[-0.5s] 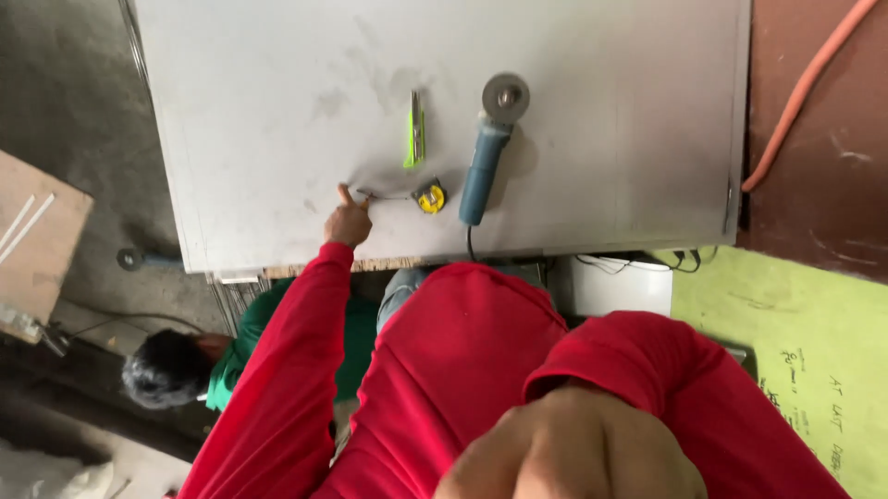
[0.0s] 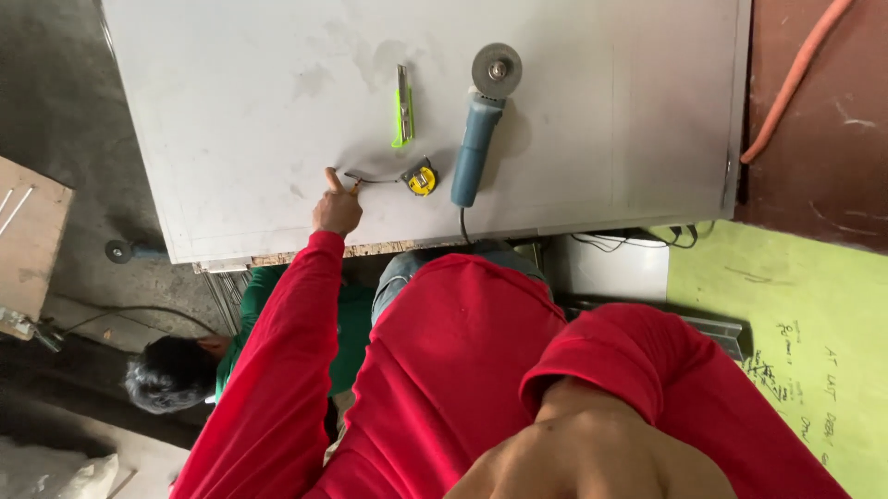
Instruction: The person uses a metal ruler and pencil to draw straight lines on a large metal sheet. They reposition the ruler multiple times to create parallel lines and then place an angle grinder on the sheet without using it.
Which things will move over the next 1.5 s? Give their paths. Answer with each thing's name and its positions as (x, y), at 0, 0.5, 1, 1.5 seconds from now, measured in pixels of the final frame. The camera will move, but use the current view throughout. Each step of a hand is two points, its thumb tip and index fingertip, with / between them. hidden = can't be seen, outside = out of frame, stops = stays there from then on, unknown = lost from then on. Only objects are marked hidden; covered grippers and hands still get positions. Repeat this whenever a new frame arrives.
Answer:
short orange pencil: (357, 187) (358, 189) (359, 186) (371, 158)
left hand: (353, 192)/(328, 170) (354, 195)/(328, 173) (359, 190)/(331, 171) (376, 159)/(365, 162)
right hand: outside (585, 473)/outside (531, 268)/(526, 252) (582, 245)/(582, 246)

